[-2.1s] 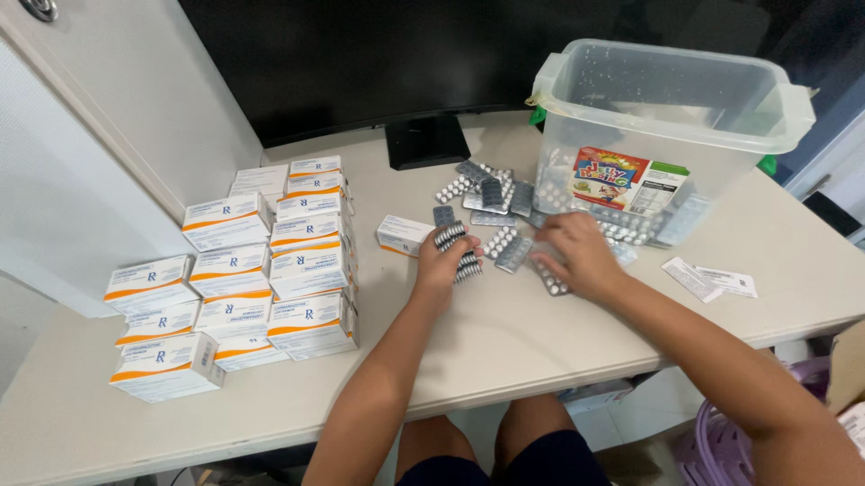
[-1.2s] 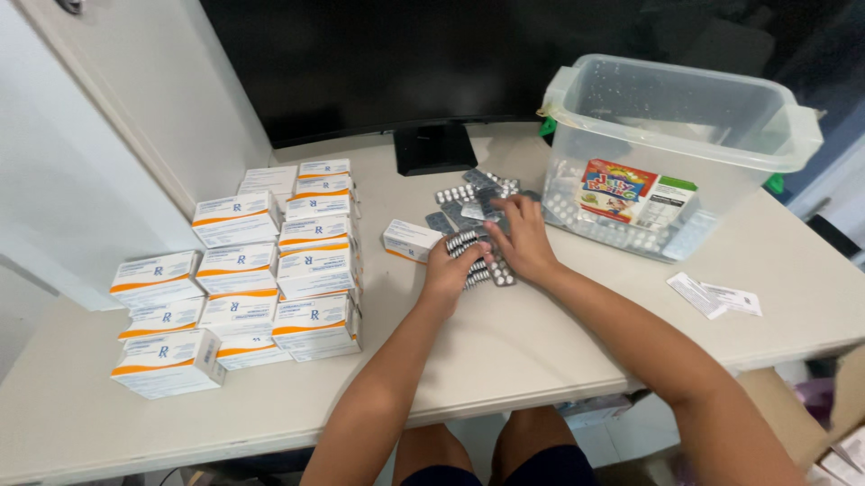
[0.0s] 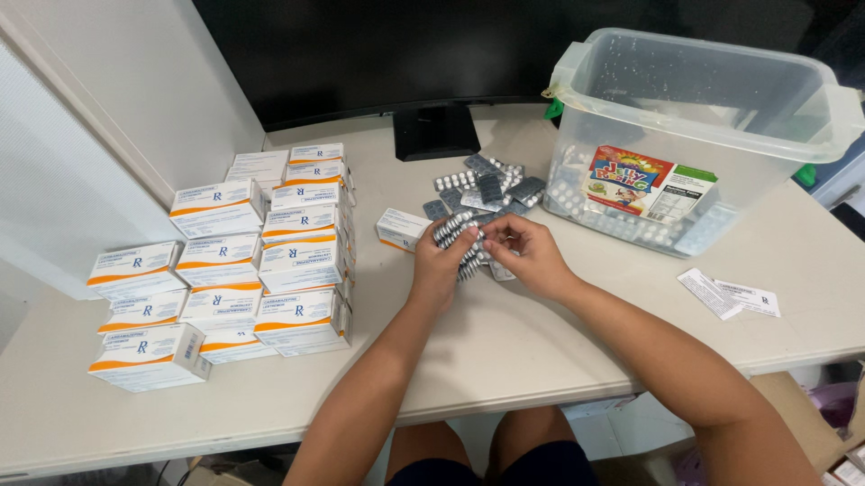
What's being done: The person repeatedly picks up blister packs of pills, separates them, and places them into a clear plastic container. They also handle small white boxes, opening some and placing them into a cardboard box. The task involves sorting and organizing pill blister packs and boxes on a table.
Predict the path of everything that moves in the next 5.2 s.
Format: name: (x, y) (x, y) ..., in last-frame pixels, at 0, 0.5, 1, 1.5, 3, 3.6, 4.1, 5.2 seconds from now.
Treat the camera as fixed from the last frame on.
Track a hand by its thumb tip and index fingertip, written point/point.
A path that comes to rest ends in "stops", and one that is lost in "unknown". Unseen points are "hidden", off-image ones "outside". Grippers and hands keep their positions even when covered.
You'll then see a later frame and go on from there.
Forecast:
stack of blister packs: (464, 244) (463, 244) (464, 244) (467, 243) (474, 255) (460, 246) (479, 231) (473, 246)
left hand: (472, 227)/(462, 217) (472, 228)/(461, 217) (472, 226)/(460, 216) (471, 227)/(459, 217) (486, 241)/(481, 230) (463, 223)/(468, 221) (470, 217)/(466, 205) (432, 221)/(434, 212)
right hand: (487, 245)/(482, 234) (478, 260)/(480, 236) (478, 257)/(483, 234) (472, 268)/(484, 233) (472, 300)/(477, 211) (466, 294)/(470, 216) (476, 256)/(488, 218) (483, 251)/(470, 245)

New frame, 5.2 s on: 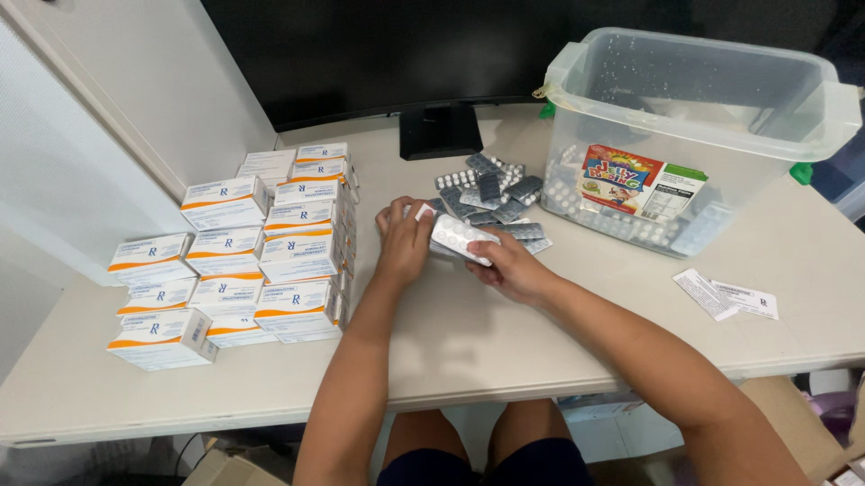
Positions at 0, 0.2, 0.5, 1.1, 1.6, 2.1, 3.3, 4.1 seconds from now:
stack of blister packs: (464, 240) (472, 231) (468, 233) (464, 235) (480, 237) (470, 229) (483, 232) hidden
white and orange medicine box: (412, 221) (416, 222) (418, 219) (423, 224) (439, 227) (462, 242) (483, 245) (476, 243)
left hand: (426, 216)/(429, 208) (419, 212)/(432, 206) (428, 213)/(440, 206) (444, 222)/(453, 218) (460, 223)/(468, 215) (441, 214)/(462, 221) (507, 275)/(475, 209) (493, 256)/(467, 215)
right hand: (473, 245)/(462, 240) (479, 237)/(469, 231) (473, 239)/(475, 229) (471, 231)/(474, 233) (477, 231)/(488, 223) (487, 233)/(487, 193) (486, 216)/(482, 190) (484, 229)/(466, 210)

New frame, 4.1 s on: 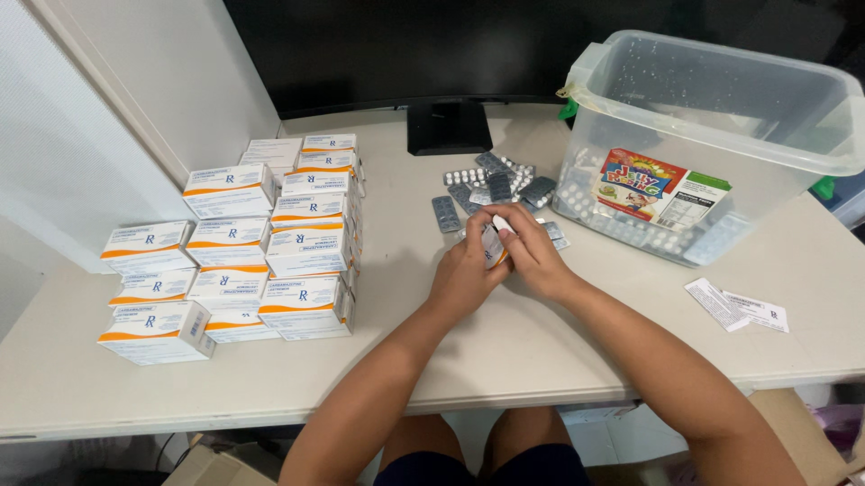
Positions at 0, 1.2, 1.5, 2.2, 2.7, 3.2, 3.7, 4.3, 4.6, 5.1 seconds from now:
white and orange medicine box: (492, 244) (494, 235) (492, 225) (304, 283) (293, 289) stops
clear plastic container: (701, 149) (701, 149) (701, 149) (701, 149) (701, 149) (682, 202) (681, 212) (683, 214) (685, 209) (689, 182)
handful of blister packs: hidden hidden hidden hidden hidden (677, 209) (635, 207) (622, 210) (619, 210) (623, 179)
left hand: (512, 259)/(487, 215) (515, 253)/(480, 215) (508, 244)/(494, 210) (340, 315)/(336, 273) (653, 276)/(671, 226) (634, 295)/(642, 289) (628, 303)/(635, 304) (629, 306)/(638, 306) (626, 305)/(638, 305) (640, 280)/(653, 274)
right hand: (506, 231)/(487, 210) (505, 234)/(483, 208) (511, 250)/(506, 192) (466, 280)/(461, 238) (748, 192)/(781, 148) (703, 347)/(705, 309) (604, 256)/(578, 180) (614, 248)/(586, 199) (610, 237)/(584, 203) (647, 197)/(637, 170)

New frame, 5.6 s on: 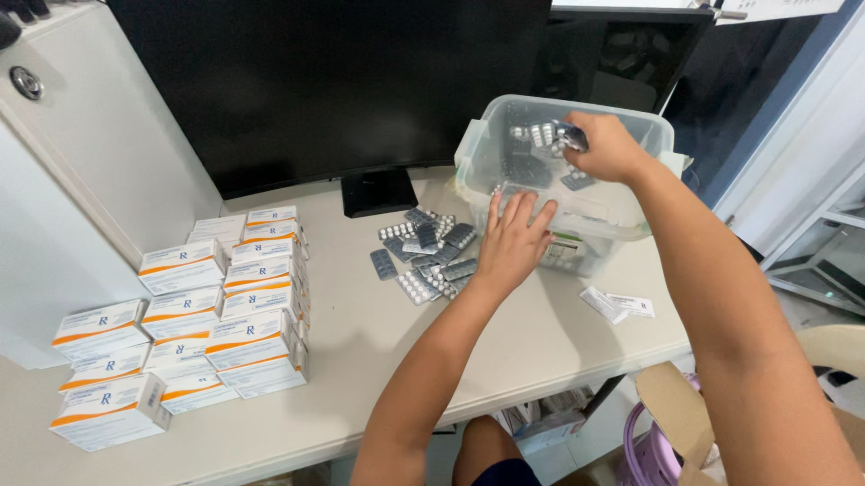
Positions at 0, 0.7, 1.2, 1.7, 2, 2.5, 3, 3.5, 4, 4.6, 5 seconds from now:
handful of blister packs: (554, 142) (402, 210) (431, 238) (455, 249) (430, 256) stops
white and orange medicine box: hidden hidden hidden hidden hidden (808, 465) (656, 300) (433, 243) (419, 242) (424, 240) (426, 246)
folded paper leaflet: (603, 305) (603, 305) (603, 305) (603, 305) (603, 305) (603, 305) (603, 305) (603, 305) (603, 305) (603, 305) (589, 288)
left hand: (555, 238)/(555, 203) (365, 220)/(377, 216) (427, 253)/(402, 223) (459, 255)/(438, 214) (634, 382)/(653, 352) outside/(764, 483) (616, 347)/(641, 291) (430, 265)/(424, 229) (422, 262)/(415, 221) (417, 268)/(428, 241) (429, 269)/(412, 239)
right hand: (567, 152)/(563, 128) (410, 213)/(406, 185) (438, 246)/(445, 221) (489, 281)/(489, 234) (722, 383)/(704, 354) outside/(817, 452) (669, 283)/(648, 259) (445, 247)/(434, 224) (434, 252)/(440, 233) (485, 241)/(484, 228) (583, 292)/(586, 272)

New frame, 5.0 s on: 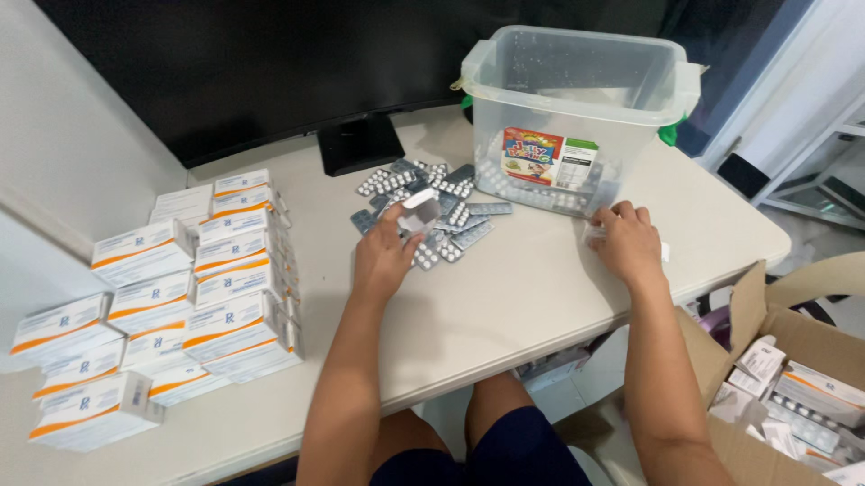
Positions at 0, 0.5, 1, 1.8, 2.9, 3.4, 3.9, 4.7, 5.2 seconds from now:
white and orange medicine box: (418, 212) (393, 214) (403, 208) (338, 231) (323, 241) stops
folded paper leaflet: (599, 239) (414, 204) (416, 204) hidden hidden hidden hidden hidden hidden
small stack of blister packs: hidden hidden hidden hidden hidden (388, 224) (358, 222) (359, 225) (394, 217)
left hand: (423, 235)/(401, 204) (405, 230)/(391, 197) (397, 229)/(394, 199) (338, 247)/(330, 195) (373, 216)/(372, 202) (403, 216)/(403, 217) (354, 205)/(370, 209) (379, 213)/(378, 211) (415, 217)/(413, 216)
right hand: (595, 246)/(598, 224) (417, 198)/(429, 195) (418, 207)/(439, 211) (437, 209)/(441, 205) (431, 234)/(436, 214) (407, 232)/(404, 229) (432, 228)/(435, 224) (444, 257)/(452, 245) (411, 220)/(411, 220)

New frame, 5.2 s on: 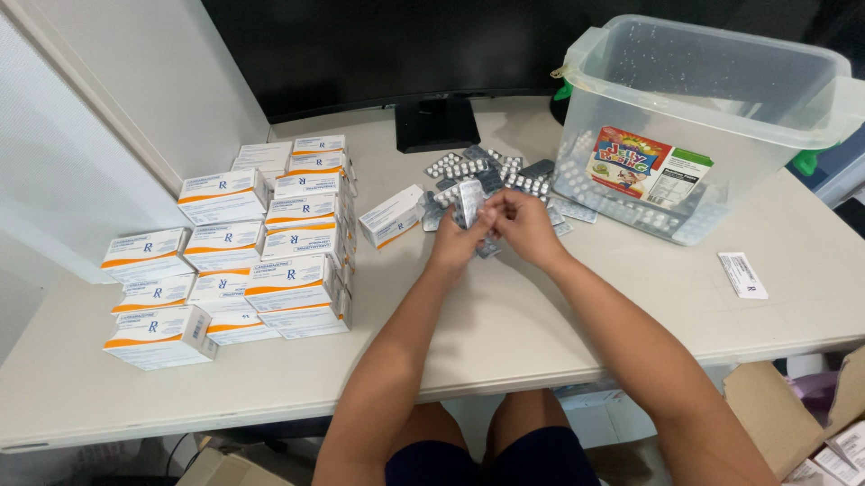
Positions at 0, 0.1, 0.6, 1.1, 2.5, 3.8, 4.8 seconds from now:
small stack of blister packs: (464, 204) (459, 201) (431, 203) (424, 205) (425, 203) (450, 201) (437, 211)
left hand: (486, 208)/(482, 207) (477, 205)/(473, 204) (450, 206)/(442, 194) (440, 198)/(440, 197) (449, 196)/(438, 199) (472, 204)/(451, 181) (461, 202)/(436, 191)
right hand: (482, 210)/(481, 211) (484, 210)/(486, 212) (493, 207)/(494, 204) (486, 218)/(488, 206) (502, 221)/(505, 221) (479, 211)/(474, 209) (490, 251)/(492, 232)

